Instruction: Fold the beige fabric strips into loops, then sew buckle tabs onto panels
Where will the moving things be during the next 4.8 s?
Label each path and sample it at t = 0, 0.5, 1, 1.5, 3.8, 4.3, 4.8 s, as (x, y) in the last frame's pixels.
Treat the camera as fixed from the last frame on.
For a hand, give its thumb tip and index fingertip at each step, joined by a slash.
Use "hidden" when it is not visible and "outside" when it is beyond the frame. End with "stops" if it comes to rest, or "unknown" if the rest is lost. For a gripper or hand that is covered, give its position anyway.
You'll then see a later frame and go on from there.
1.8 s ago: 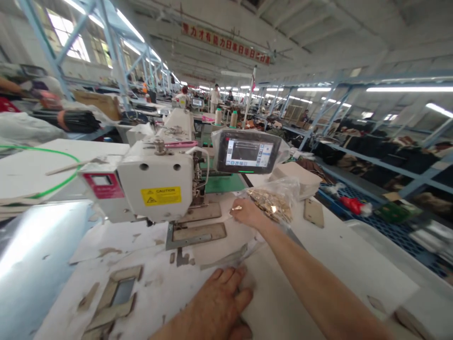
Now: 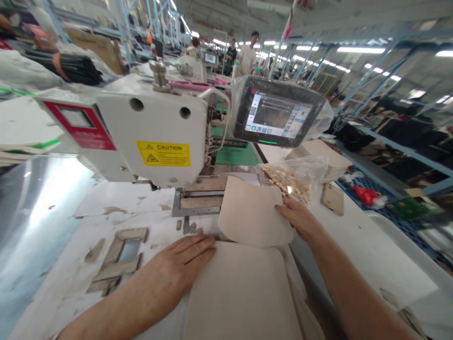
beige fabric panel: (255, 213) (257, 210) (217, 209) (221, 211) (225, 216) stops
gold metal buckle: hidden hidden hidden hidden (268, 187) (236, 202) (239, 203)
left hand: (190, 267)/(217, 253) (193, 267)/(220, 255) (208, 277)/(206, 242) (203, 265)/(204, 239) outside unknown
right hand: (273, 207)/(269, 205) (279, 201)/(276, 199) (241, 191)/(240, 195) (254, 217)/(247, 203) (272, 182)/(268, 178) (243, 203)/(238, 195) (238, 199)/(239, 202)

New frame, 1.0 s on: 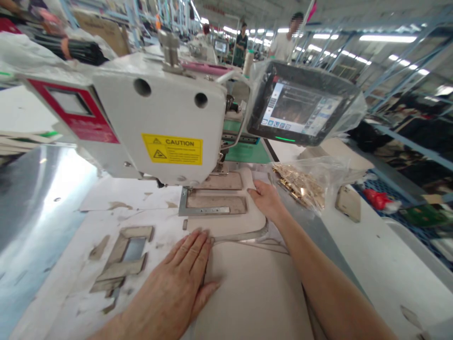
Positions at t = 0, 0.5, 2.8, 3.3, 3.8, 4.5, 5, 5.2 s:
beige fabric panel: (225, 208) (231, 212) (234, 217) stops
beige fabric strip: hidden hidden hidden hidden (201, 215) (221, 204) (233, 197) (231, 196)
gold metal buckle: hidden hidden (281, 188) (247, 204) (251, 205) (252, 202) (252, 201) (249, 198)
left hand: (216, 283)/(214, 244) (211, 271)/(212, 241) outside unknown
right hand: (251, 190)/(250, 195) (266, 221)/(258, 205) (286, 183)/(282, 179) (255, 205)/(250, 196) (250, 201)/(250, 203) (244, 220)/(238, 214) (241, 201)/(252, 202) (236, 193)/(245, 196)

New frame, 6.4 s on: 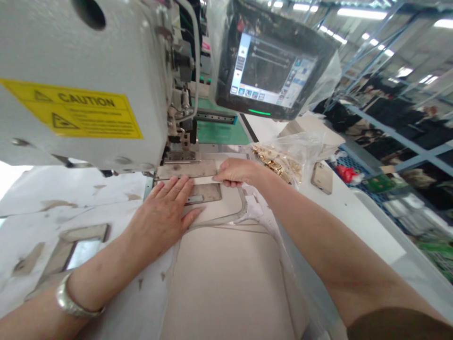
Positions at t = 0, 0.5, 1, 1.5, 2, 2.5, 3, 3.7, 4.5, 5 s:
beige fabric panel: (211, 201) (211, 201) (211, 201) (211, 201) (211, 201) (211, 201) (200, 202) (200, 202) (148, 213) (159, 204)
beige fabric strip: (202, 180) (202, 181) (204, 179) (203, 180) (203, 181) (203, 181) (190, 181) (190, 181) (130, 186) (141, 178)
gold metal buckle: (219, 180) (219, 181) (222, 181) (222, 182) (223, 183) (221, 183) (221, 182) (221, 183) (174, 187) (182, 181)
left hand: (199, 207)/(192, 183) (198, 207)/(192, 182) (198, 206)/(192, 182) (197, 207)/(192, 182) (197, 206)/(191, 183) (205, 208)/(199, 184) (176, 209)/(168, 194) (171, 207)/(160, 198) (112, 218)/(97, 211) (129, 207)/(115, 196)
right hand: (215, 180)/(224, 182) (215, 180)/(222, 182) (217, 176)/(222, 174) (216, 177)/(221, 175) (215, 181)/(220, 182) (215, 181)/(221, 181) (215, 181)/(221, 181) (217, 183)/(220, 183) (169, 189)/(171, 192) (180, 179)/(181, 184)

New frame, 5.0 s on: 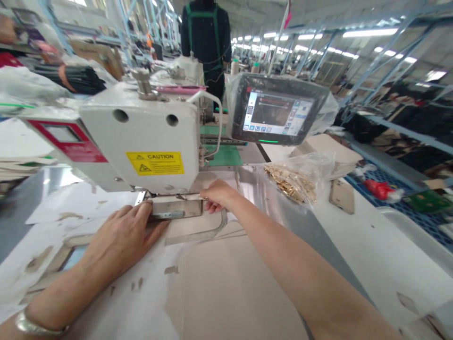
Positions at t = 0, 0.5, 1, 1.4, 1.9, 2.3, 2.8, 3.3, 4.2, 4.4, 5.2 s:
beige fabric panel: (186, 219) (209, 216) (216, 210) (246, 207) outside hidden hidden hidden hidden hidden hidden
stack of beige fabric panels: (237, 293) (237, 293) (237, 293) (237, 293) (237, 293) (287, 316) (268, 324) (269, 328) (367, 280) (392, 311) (241, 311)
beige fabric strip: (173, 197) (203, 196) (209, 196) hidden hidden hidden hidden hidden hidden hidden hidden
gold metal buckle: (204, 199) (228, 197) (236, 197) hidden hidden hidden hidden hidden hidden hidden hidden
left hand: (165, 221)/(155, 211) (183, 229)/(183, 215) (242, 262)/(245, 240) (247, 270)/(247, 242) (248, 268)/(251, 250) (241, 273)/(248, 242) (225, 288)/(233, 261) (229, 303)/(237, 290) (272, 298)/(276, 262) (274, 284)/(276, 266) (211, 320)/(189, 335)
right hand: (202, 198)/(203, 202) (226, 196)/(227, 197) (232, 195)/(234, 196) (247, 191)/(248, 193) outside (304, 291)/(311, 266) (294, 306)/(301, 273) (300, 313)/(304, 293) (393, 313)/(387, 296) (379, 300)/(378, 288) (270, 290)/(259, 265)

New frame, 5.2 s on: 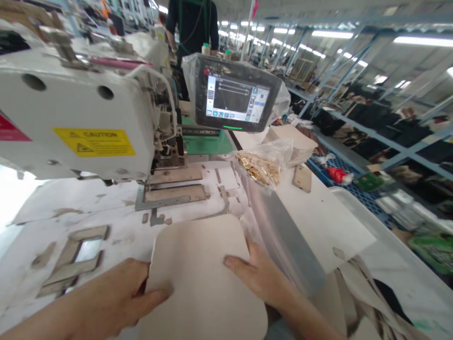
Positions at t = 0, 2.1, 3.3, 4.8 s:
beige fabric panel: hidden (212, 195) (189, 201) (187, 198)
stack of beige fabric panels: (202, 279) (202, 267) stops
left hand: (173, 291)/(152, 309) (167, 271)/(187, 245) (173, 255)/(177, 224) (168, 259)/(176, 226)
right hand: (227, 256)/(221, 239) (224, 179)/(221, 178) (213, 233)/(210, 209) (215, 185)/(216, 172)

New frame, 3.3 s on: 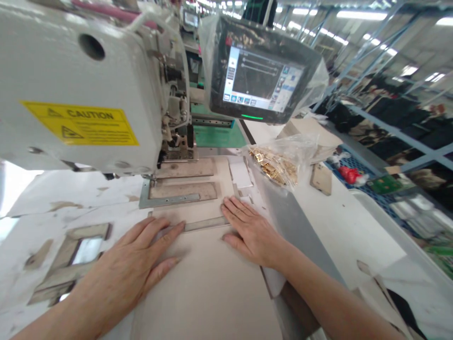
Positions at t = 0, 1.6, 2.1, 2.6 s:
left hand: (180, 262)/(185, 225) (174, 264)/(184, 228) (169, 261)/(180, 234) (169, 259)/(180, 235)
right hand: (224, 238)/(221, 210) (226, 182)/(227, 168) (226, 181)/(225, 168) (245, 186)/(239, 180)

